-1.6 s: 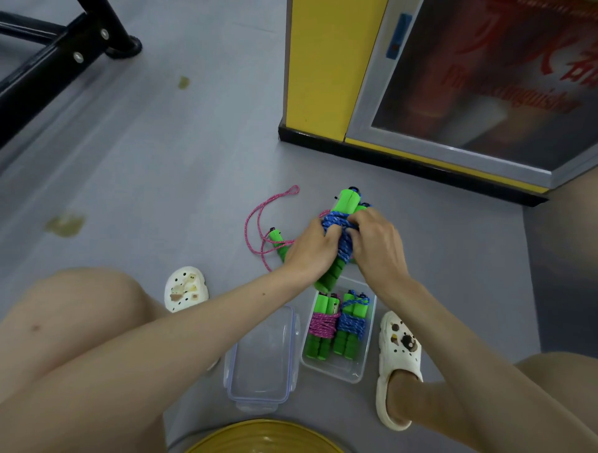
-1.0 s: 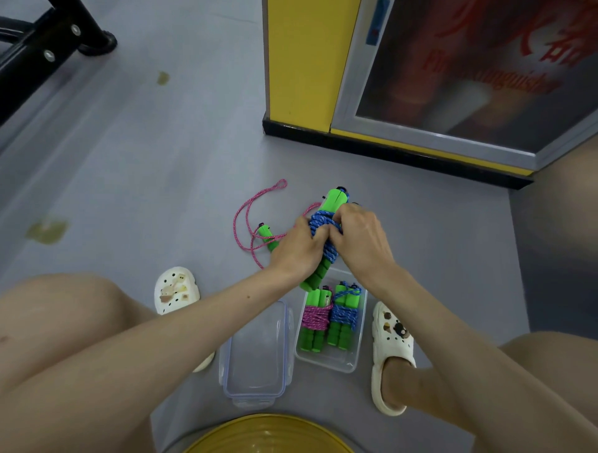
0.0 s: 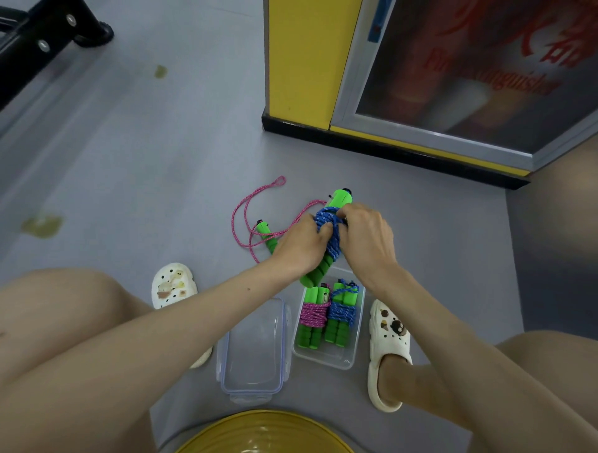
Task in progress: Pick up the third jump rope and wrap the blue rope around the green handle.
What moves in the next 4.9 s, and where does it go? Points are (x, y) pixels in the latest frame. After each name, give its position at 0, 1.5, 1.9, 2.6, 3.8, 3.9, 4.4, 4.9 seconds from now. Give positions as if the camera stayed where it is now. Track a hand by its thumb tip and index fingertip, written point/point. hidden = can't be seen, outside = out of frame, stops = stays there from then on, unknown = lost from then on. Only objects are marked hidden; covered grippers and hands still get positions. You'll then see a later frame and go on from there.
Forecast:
blue jump rope with green handles: (328, 234) (324, 228) (321, 229) (320, 245) (333, 234) (334, 233) (344, 233) (354, 239)
left hand: (329, 220)/(318, 227) (325, 215)/(324, 220) (327, 222)/(322, 217) (330, 240)/(326, 231) (343, 238)/(326, 216) (343, 236)/(325, 212) (346, 226)/(335, 215) (344, 254)/(341, 222)
right hand: (345, 219)/(340, 216) (380, 218)/(372, 214) (346, 226)/(348, 211) (338, 251)/(345, 240) (345, 229)/(354, 232) (352, 229)/(357, 229) (379, 222)/(387, 216) (416, 208)/(381, 227)

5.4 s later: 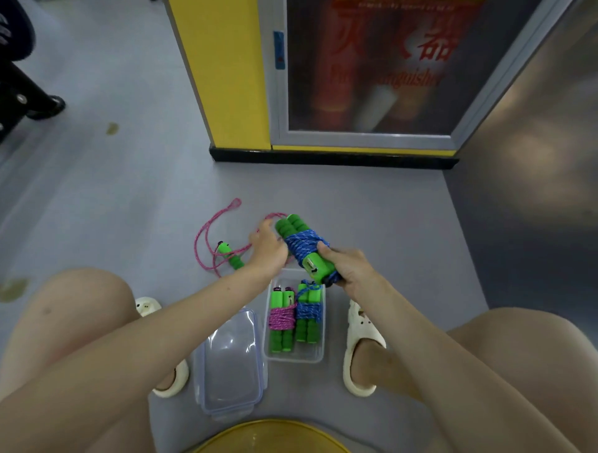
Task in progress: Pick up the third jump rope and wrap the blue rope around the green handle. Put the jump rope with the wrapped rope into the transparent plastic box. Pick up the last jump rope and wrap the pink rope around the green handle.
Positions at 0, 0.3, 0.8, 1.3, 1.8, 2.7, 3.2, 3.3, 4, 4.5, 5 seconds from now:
blue jump rope with green handles: (306, 248) (297, 262) (299, 307) (308, 321) (309, 325) stops
pink jump rope with green handles: (232, 248) (232, 248) (232, 248) (232, 248) (232, 248) (232, 248) (232, 248) (255, 246) (265, 248) (268, 230) (241, 219)
left hand: (286, 241)/(271, 221) (301, 255)/(298, 253) (301, 302)/(293, 294) (308, 319)/(298, 310) (306, 321)/(304, 314) (282, 295)/(282, 292) (246, 269)/(234, 273) (246, 267)/(232, 271) (247, 252)/(241, 249) (247, 219)/(238, 236) (213, 209)/(231, 208)
right hand: (314, 246)/(315, 256) (305, 271)/(307, 271) (317, 310)/(314, 310) (327, 315)/(323, 306) (322, 322)/(321, 303) (320, 300)/(321, 293) (308, 260)/(308, 260) (306, 259)/(307, 259) (318, 263)/(312, 254) (317, 242)/(316, 229) (290, 235)/(272, 222)

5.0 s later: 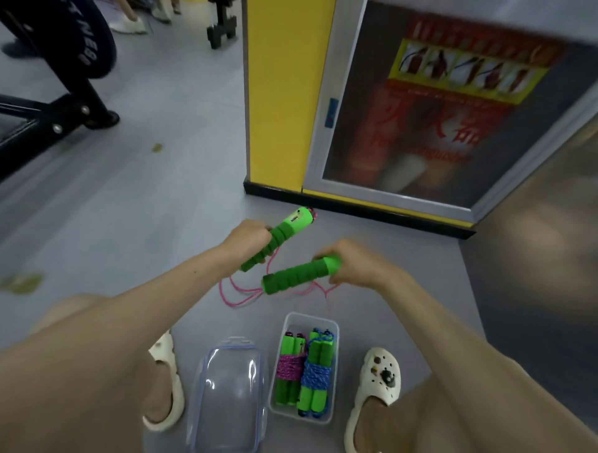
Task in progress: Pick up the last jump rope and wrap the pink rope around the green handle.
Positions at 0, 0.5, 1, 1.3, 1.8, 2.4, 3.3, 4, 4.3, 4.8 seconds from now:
pink jump rope with green handles: (290, 258) (309, 261) (313, 243) (313, 248) (306, 249) (278, 236) (252, 236) (262, 235) (263, 238) (265, 234)
left hand: (263, 243)/(278, 244) (322, 265)/(308, 262) (322, 237)/(312, 234) (302, 226)/(307, 235) (321, 252)/(317, 253) (286, 238)/(291, 244) (262, 233)/(265, 240) (272, 231)/(277, 238) (276, 235)/(279, 241) (278, 232)/(279, 236)
right hand: (330, 280)/(313, 264) (334, 257)/(315, 244) (333, 219)/(324, 218) (321, 216)/(312, 222) (302, 219)/(299, 221) (300, 231)/(303, 214) (298, 222)/(295, 219) (304, 228)/(308, 219) (295, 230)/(294, 233) (303, 239)/(304, 227)

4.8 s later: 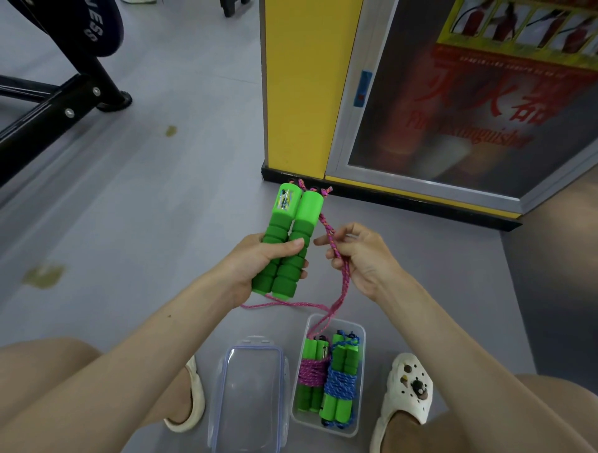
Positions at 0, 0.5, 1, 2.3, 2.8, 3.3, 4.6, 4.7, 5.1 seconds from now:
pink jump rope with green handles: (288, 240) (285, 241) (296, 233) (322, 251) (318, 250) (319, 254) (300, 234) stops
left hand: (305, 244)/(305, 248) (301, 247)/(299, 247) (309, 246)/(304, 238) (332, 246)/(318, 242) (329, 258)/(331, 261) (331, 269)/(328, 268) (296, 245)/(281, 224) (294, 244)/(282, 224) (266, 256)/(275, 227)
right hand: (332, 248)/(334, 236) (324, 241)/(318, 235) (322, 240)/(311, 252) (329, 226)/(333, 250) (330, 218)/(329, 244) (329, 215)/(332, 245) (325, 255)/(312, 259) (327, 252)/(311, 257) (314, 255)/(305, 262)

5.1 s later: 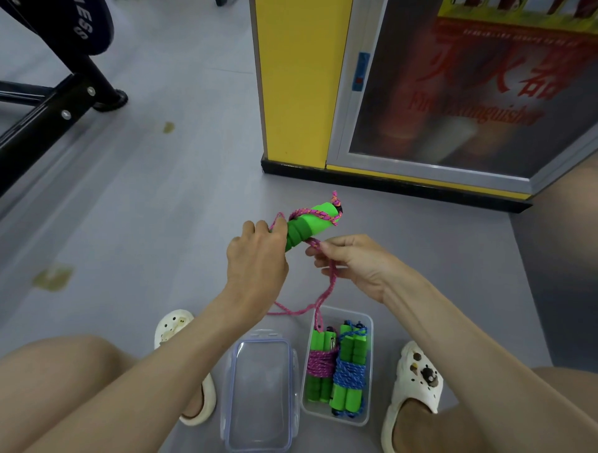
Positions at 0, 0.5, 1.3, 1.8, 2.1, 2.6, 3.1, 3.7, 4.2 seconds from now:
pink jump rope with green handles: (299, 229) (305, 233) (309, 237) (297, 228) (302, 226) (304, 230) (321, 228) (311, 225) (309, 219)
left hand: (267, 250)/(274, 220) (275, 251)/(289, 225) (319, 259)/(320, 249) (290, 246)/(281, 225) (283, 243)/(282, 216) (264, 265)/(276, 231) (315, 258)/(310, 217) (310, 253)/(306, 237) (300, 242)/(293, 218)
right hand: (315, 247)/(307, 255) (330, 209)/(319, 247) (337, 210)/(331, 239) (323, 244)/(316, 255) (324, 235)/(312, 249) (319, 245)/(308, 252) (328, 214)/(334, 244) (327, 221)/(322, 239) (332, 234)/(323, 245)

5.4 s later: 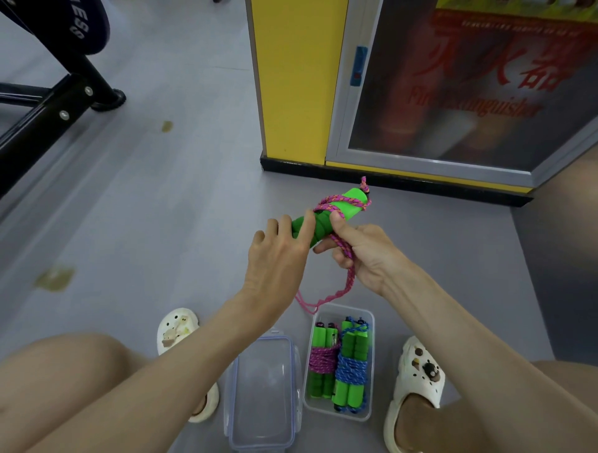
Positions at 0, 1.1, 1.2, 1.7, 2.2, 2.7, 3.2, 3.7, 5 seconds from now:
pink jump rope with green handles: (318, 221) (302, 217) (304, 216) (307, 211) (308, 216) (313, 214) (323, 219) (307, 220) (301, 204)
left hand: (280, 250)/(298, 213) (303, 243)/(294, 223) (305, 242)/(295, 220) (300, 232)/(292, 208) (281, 256)/(285, 220) (271, 252)/(290, 207) (325, 230)/(308, 211) (315, 243)/(311, 218) (294, 223)/(285, 172)
right hand: (328, 213)/(320, 236) (327, 230)/(324, 246) (333, 226)/(327, 243) (326, 226)/(323, 241) (321, 233)/(312, 246) (321, 241)/(308, 234) (337, 205)/(333, 236) (324, 210)/(314, 240) (309, 223)/(309, 243)

